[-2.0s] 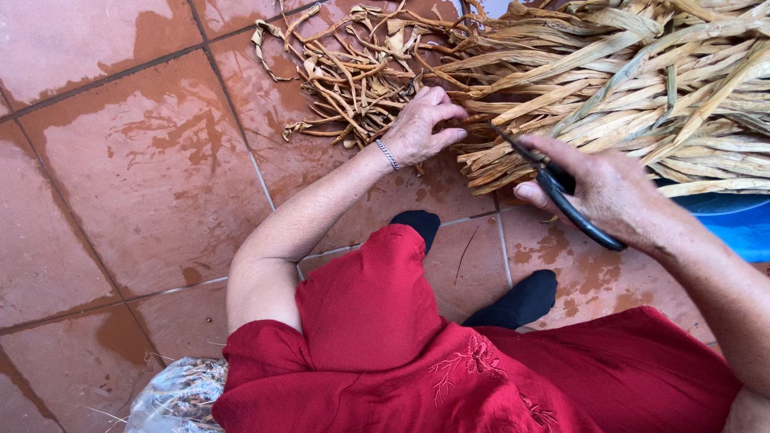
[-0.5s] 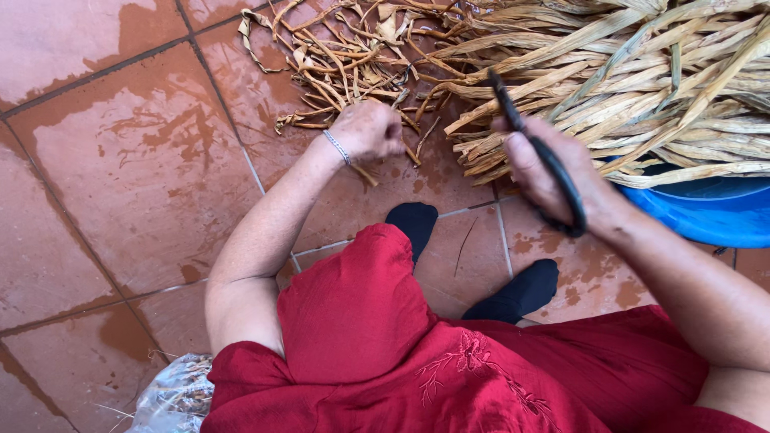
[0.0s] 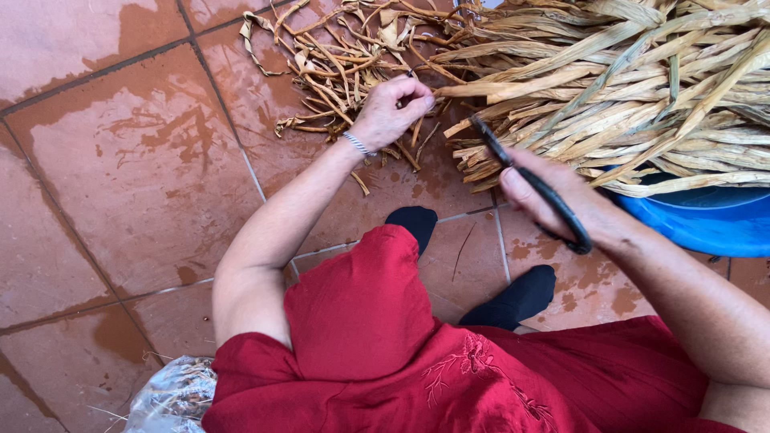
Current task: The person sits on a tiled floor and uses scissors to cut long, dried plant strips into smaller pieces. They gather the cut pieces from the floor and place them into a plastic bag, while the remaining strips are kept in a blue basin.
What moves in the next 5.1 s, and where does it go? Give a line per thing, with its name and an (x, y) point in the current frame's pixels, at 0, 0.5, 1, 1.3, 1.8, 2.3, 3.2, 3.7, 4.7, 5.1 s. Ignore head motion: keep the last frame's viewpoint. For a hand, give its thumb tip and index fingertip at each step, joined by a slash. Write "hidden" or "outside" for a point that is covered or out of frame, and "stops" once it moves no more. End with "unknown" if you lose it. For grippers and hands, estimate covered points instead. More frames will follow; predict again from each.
black scissors: (523, 177) (482, 181) (535, 163) (541, 192) (498, 189) (529, 187) (492, 176) (493, 179) (482, 178) (527, 144)
long dried plant strip: (511, 82) (504, 111) hidden hidden hidden hidden hidden hidden hidden hidden
long dried plant strip: hidden hidden (544, 69) (553, 65) (527, 77) (547, 76) hidden hidden hidden hidden
left hand: (431, 102)/(429, 101) (417, 149)/(411, 150) (410, 120)/(411, 110) (455, 114)/(456, 95) (424, 138)/(430, 138) (448, 118)/(442, 117) (431, 117)/(431, 123) (430, 119)/(429, 128) (416, 153)/(412, 138) (379, 148)/(382, 124)
right hand: (502, 176)/(494, 159) (465, 178)/(453, 165) (550, 116)/(498, 141) (557, 151)/(506, 172) (483, 184)/(470, 171) (553, 145)/(500, 165) (484, 159)/(461, 157) (483, 164)/(464, 160) (467, 166)/(450, 166) (544, 106)/(492, 122)

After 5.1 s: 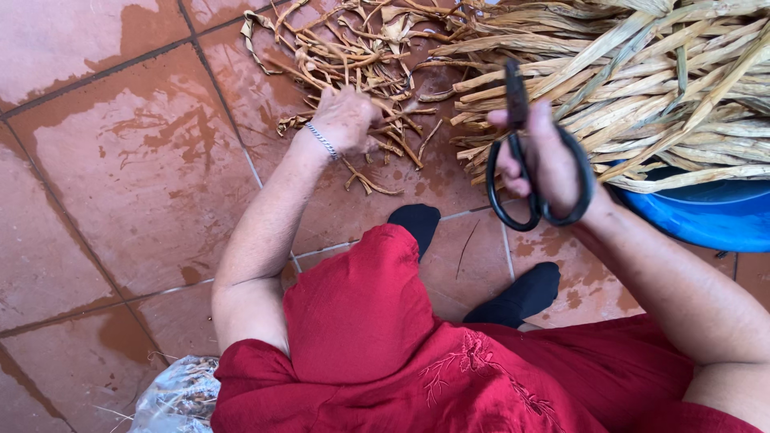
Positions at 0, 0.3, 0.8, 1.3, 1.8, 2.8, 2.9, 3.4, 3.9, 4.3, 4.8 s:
black scissors: (527, 144) (573, 167) (577, 169) (560, 178) (482, 173) (475, 165) (474, 164) (538, 164) (542, 183) (505, 165) (517, 159)
small bunch of dried plant strips: hidden hidden (553, 61) (531, 76) (502, 83) (508, 82) (515, 75) hidden hidden hidden hidden
left hand: (378, 148)/(380, 125) (430, 88)/(442, 76) (485, 89)/(490, 53) (442, 101)/(449, 88) (411, 107)/(421, 101) (424, 116)/(431, 114) (422, 119)/(429, 118) (424, 80)/(424, 77) (500, 61)/(496, 55) (459, 77)/(453, 78) (444, 94)/(439, 97)
right hand: (543, 106)/(492, 123) (607, 121)/(537, 142) (607, 132)/(544, 145) (568, 153)/(530, 152) (477, 155)/(453, 155) (467, 148)/(447, 152) (465, 148)/(447, 156) (583, 126)/(506, 137) (573, 154)/(515, 153) (523, 133)/(471, 142) (536, 120)/(482, 135)

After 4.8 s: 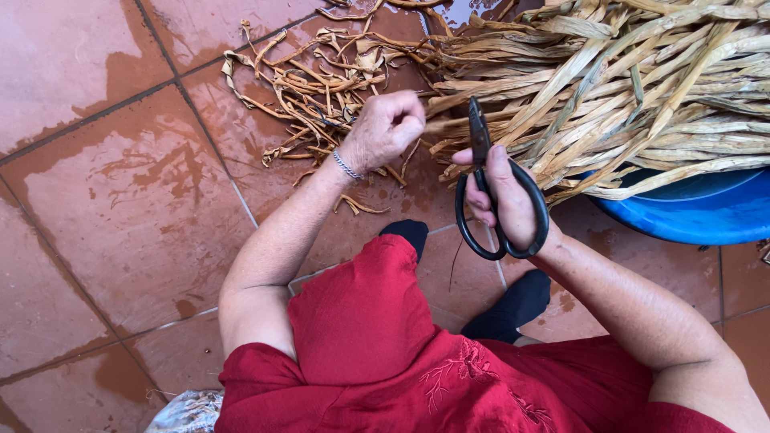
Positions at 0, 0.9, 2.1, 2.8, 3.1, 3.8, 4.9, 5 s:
black scissors: (488, 180) (527, 186) (466, 170) (532, 171) (526, 170) (490, 154) (507, 142) (503, 148)
small bunch of dried plant strips: hidden hidden hidden (522, 51) (512, 59) (505, 67) (480, 91) (476, 91)
left hand: (416, 121)/(413, 123) (470, 75)/(463, 42) (412, 129)/(412, 139) (445, 86)/(460, 64) (436, 80)/(434, 71) (423, 74)/(427, 80) (397, 126)/(405, 110) (393, 119)/(397, 111)
right hand: (501, 144)/(455, 158) (557, 151)/(496, 158) (458, 149)/(438, 157) (567, 132)/(500, 141) (549, 138)/(495, 142) (498, 117)/(456, 132) (525, 113)/(480, 118) (513, 123)/(474, 123)

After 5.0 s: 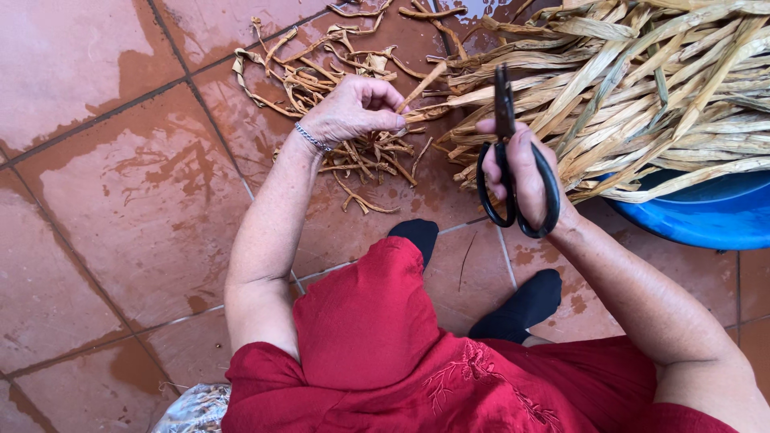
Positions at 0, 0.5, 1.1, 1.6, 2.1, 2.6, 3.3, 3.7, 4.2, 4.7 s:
black scissors: (511, 153) (475, 175) (513, 161) (535, 178) (500, 188) (466, 174) (526, 140) (546, 179) (505, 178) (476, 158)
small bunch of dried plant strips: hidden hidden hidden hidden hidden hidden hidden (523, 56) (502, 57) (489, 69)
left hand: (400, 123)/(404, 114) (400, 116)/(403, 121) (352, 130)/(354, 119) (466, 100)/(467, 76) (424, 106)/(419, 104) (392, 127)/(390, 128) (404, 104)/(396, 102) (439, 69)/(457, 35) (418, 82)/(427, 81) (414, 97)/(418, 106)
right hand: (521, 128)/(482, 127) (467, 157)/(445, 152) (542, 120)/(480, 137) (571, 143)/(505, 151) (504, 167)/(468, 165) (453, 155)/(435, 156) (558, 95)/(489, 114) (584, 141)/(514, 149) (515, 156)/(475, 152) (474, 133)/(445, 133)

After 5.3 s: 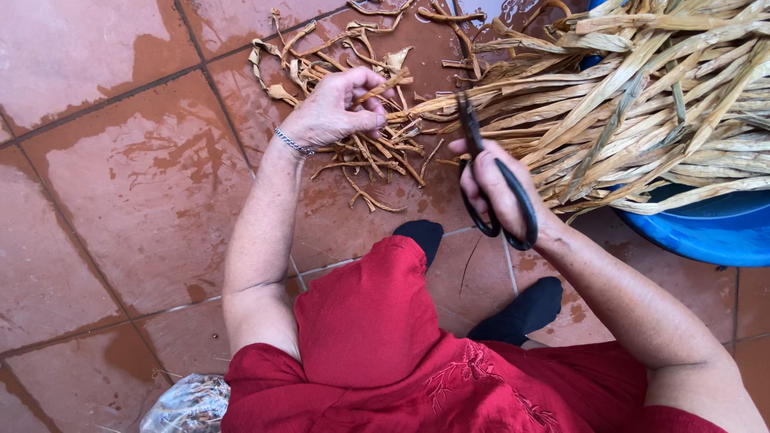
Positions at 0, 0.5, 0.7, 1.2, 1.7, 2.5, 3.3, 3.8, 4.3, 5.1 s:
black scissors: (486, 170) (450, 179) (451, 179) (556, 171) (567, 200) (513, 164) (505, 168) (513, 166) (511, 168) (523, 158)
small bunch of dried plant strips: hidden hidden hidden hidden (554, 85) (511, 70) (518, 72) (512, 73) (508, 71) (509, 67)
left hand: (384, 118)/(391, 96) (382, 138)/(374, 110) (378, 138)/(377, 112) (410, 89)/(419, 77) (519, 102)/(518, 72) (438, 90)/(437, 92) (441, 108)/(438, 102) (425, 103)/(424, 69) (423, 94)/(438, 78) (413, 87)/(425, 81)
right hand: (482, 153)/(455, 150) (434, 165)/(421, 168) (436, 165)/(422, 168) (597, 135)/(527, 142) (603, 169)/(540, 168) (527, 137)/(484, 138) (501, 145)/(476, 139) (522, 139)/(478, 143) (522, 146)/(479, 139) (547, 122)/(495, 131)

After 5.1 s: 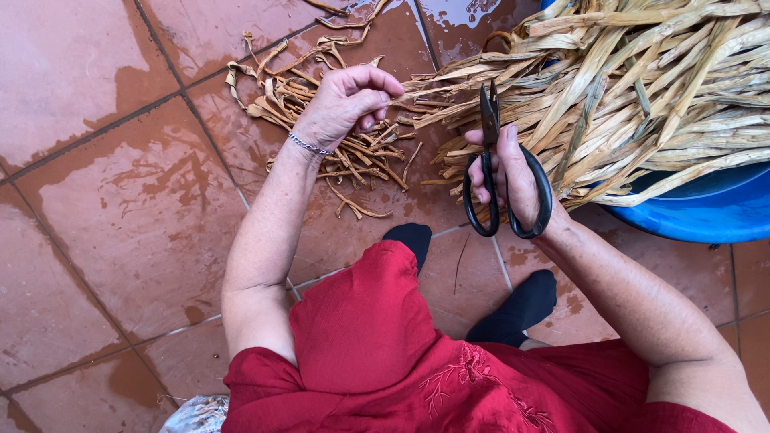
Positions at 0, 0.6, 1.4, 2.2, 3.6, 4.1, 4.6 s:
black scissors: (497, 161) (506, 166) (489, 161) (507, 165) (445, 180) (518, 174) (517, 173)
left hand: (385, 101)/(396, 93) (481, 91)/(475, 79) (452, 103)/(446, 110) (447, 94)/(448, 85) (373, 144)/(373, 140) (441, 93)/(446, 69) (462, 110)/(460, 94)
right hand: (514, 125)/(469, 137) (529, 130)/(481, 139) (492, 134)/(463, 137) (518, 135)/(481, 141) (430, 166)/(418, 171) (548, 138)/(492, 148) (541, 140)/(491, 150)

